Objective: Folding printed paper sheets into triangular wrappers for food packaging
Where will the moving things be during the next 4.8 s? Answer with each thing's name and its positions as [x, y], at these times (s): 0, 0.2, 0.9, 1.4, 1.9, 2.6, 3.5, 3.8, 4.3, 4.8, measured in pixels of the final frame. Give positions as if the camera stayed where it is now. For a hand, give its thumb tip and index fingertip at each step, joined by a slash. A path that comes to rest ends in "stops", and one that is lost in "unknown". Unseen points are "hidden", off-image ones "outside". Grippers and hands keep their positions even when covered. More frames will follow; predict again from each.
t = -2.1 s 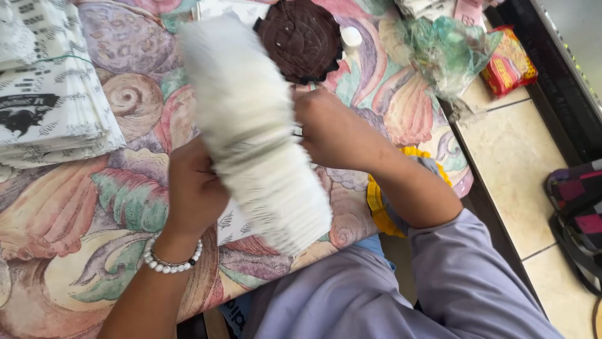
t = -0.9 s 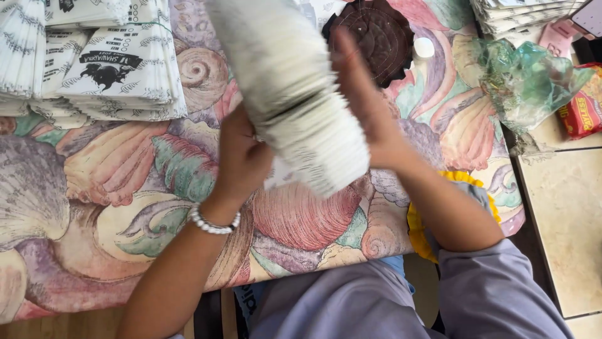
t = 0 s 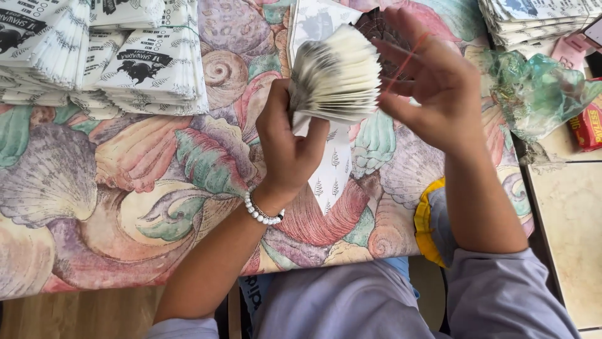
bundle of folded paper wrappers: [331, 99] [337, 95] [360, 163] [362, 186] [339, 125] [340, 106] [328, 82] [337, 74] [371, 102] [353, 85]
red rubber band: [404, 64] [434, 114] [427, 43] [421, 35] [335, 63] [295, 102] [311, 105] hidden hidden hidden
left hand: [321, 104]/[306, 112] [331, 102]/[311, 102] [439, 68]/[387, 81] [427, 70]/[401, 94] [339, 147]/[313, 80] [324, 125]/[293, 121] [308, 118]/[279, 100] [321, 112]/[307, 95] [322, 124]/[309, 126] [320, 117]/[303, 106]
right hand: [377, 99]/[404, 14] [368, 176]/outside [380, 90]/[373, 52] [357, 82]/[372, 59] [353, 112]/[383, 71] [331, 132]/[309, 98] [333, 82]/[334, 70] [336, 92]/[319, 73] [326, 92]/[312, 82] [344, 124]/[335, 118]

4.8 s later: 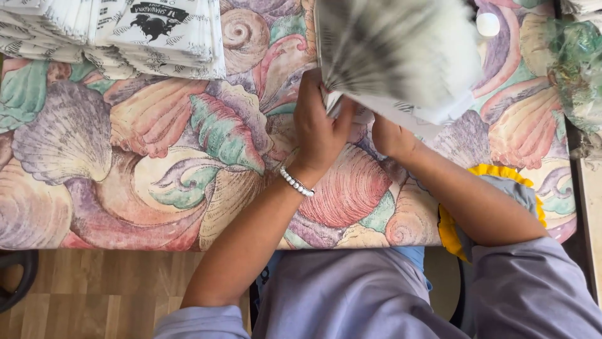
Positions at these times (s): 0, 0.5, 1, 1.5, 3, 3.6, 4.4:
bundle of folded paper wrappers: [390, 55] [403, 68] [399, 60] [388, 56] [247, 1] outside [312, 117]
red rubber band: hidden hidden hidden hidden outside outside [320, 136]
left hand: [352, 88]/[334, 75] [350, 88]/[332, 95] [350, 89]/[334, 88] [344, 83]/[329, 72] [242, 121]/[238, 106] [237, 116]/[236, 107] [286, 102]/[297, 91]
right hand: [374, 100]/[363, 93] [372, 112]/[363, 107] [367, 118]/[359, 114] [333, 84]/[324, 79] [269, 17]/[260, 21] outside [319, 101]/[319, 94]

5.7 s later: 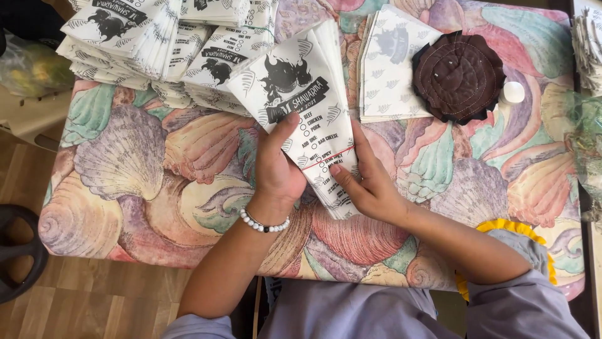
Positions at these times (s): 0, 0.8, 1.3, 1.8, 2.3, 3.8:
bundle of folded paper wrappers: [306, 118] [289, 130] [278, 131] [271, 139] [283, 141] [296, 51]
red rubber band: [327, 158] [312, 158] [311, 160] [310, 169] [317, 171] [300, 48]
left hand: [298, 113]/[296, 92] [290, 137]/[291, 75] [278, 135]/[270, 78] [225, 126]/[215, 44] [237, 126]/[246, 41] [294, 153]/[288, 112]
right hand: [336, 166]/[351, 115] [328, 184]/[315, 168] [326, 181]/[320, 179] [332, 190]/[316, 175] [332, 170]/[320, 154] [303, 55]/[327, 77]

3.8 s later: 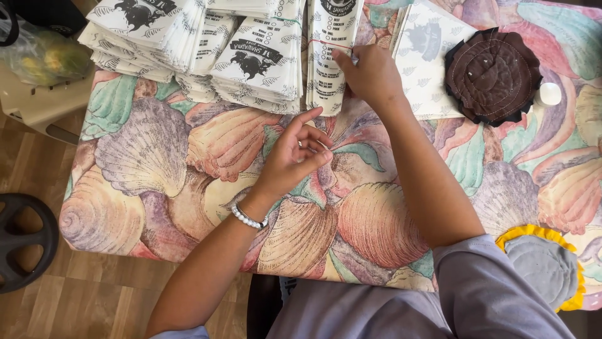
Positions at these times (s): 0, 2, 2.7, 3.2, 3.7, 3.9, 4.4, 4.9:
bundle of folded paper wrappers: [330, 47] [328, 40] [329, 41] [327, 43] [320, 56] stops
red rubber band: [327, 42] [335, 56] [342, 59] [322, 50] stops
left hand: [330, 155]/[322, 111] [344, 89]/[329, 54] [345, 84]/[334, 53] [379, 83]/[379, 53] [420, 90]/[426, 80] [418, 94]/[421, 79] [413, 116]/[416, 95] [422, 105]/[426, 106]

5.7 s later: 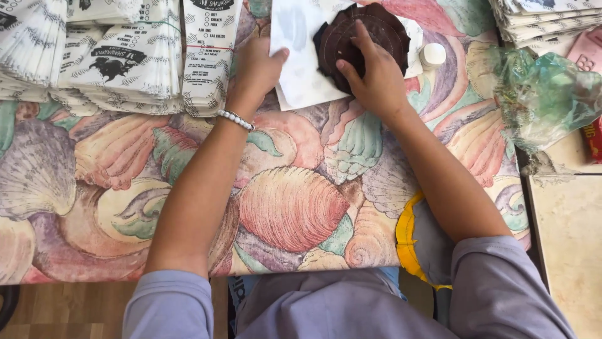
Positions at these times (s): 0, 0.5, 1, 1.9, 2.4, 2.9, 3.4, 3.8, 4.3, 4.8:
single printed paper sheet: [303, 55] [254, 84] [301, 86] [308, 89] [306, 97] [301, 96] [292, 103] [318, 195] [317, 198] [314, 191]
left hand: [287, 49]/[273, 64] [203, 101]/[207, 97] [238, 103]/[220, 82] [241, 121]/[243, 127] [238, 123]/[236, 107] [240, 124]/[240, 112] [245, 139]/[252, 135] [263, 152]/[258, 127] [267, 149]/[269, 149] [260, 154]/[266, 155]
right hand: [341, 62]/[356, 23] [356, 69]/[372, 10] [360, 110]/[373, 99] [360, 120]/[369, 103] [361, 120]/[366, 103] [352, 91]/[365, 58] [319, 66]/[321, 69] [312, 148]/[308, 144] [316, 150]/[311, 150] [315, 156]/[302, 154]

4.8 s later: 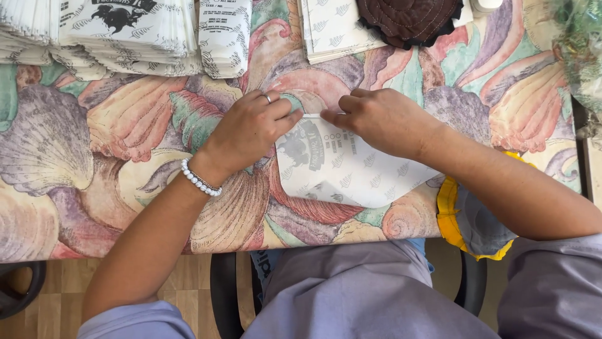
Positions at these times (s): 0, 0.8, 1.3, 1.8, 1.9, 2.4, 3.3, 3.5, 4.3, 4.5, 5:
single printed paper sheet: [343, 160] [348, 178] [353, 174] [354, 170] [352, 170] [354, 169] [357, 170] [353, 172] [356, 169] [365, 165] [372, 75]
left hand: [290, 119]/[295, 120] [303, 126]/[319, 121] [304, 148]/[314, 117] [307, 152]/[325, 115] [308, 152]/[327, 116] [306, 146]/[329, 119] [308, 143]/[323, 115] [309, 145]/[327, 115] [359, 137]/[362, 97] [353, 122]/[355, 120] [314, 113]/[315, 90]
right hand: [351, 119]/[335, 118] [347, 119]/[330, 122] [376, 112]/[362, 116] [398, 128]/[374, 122] [398, 128]/[373, 120] [394, 124]/[385, 120] [412, 126]/[411, 124] [388, 124]/[384, 122] [442, 110]/[425, 103] [482, 97]/[497, 44] [396, 100]/[406, 72]

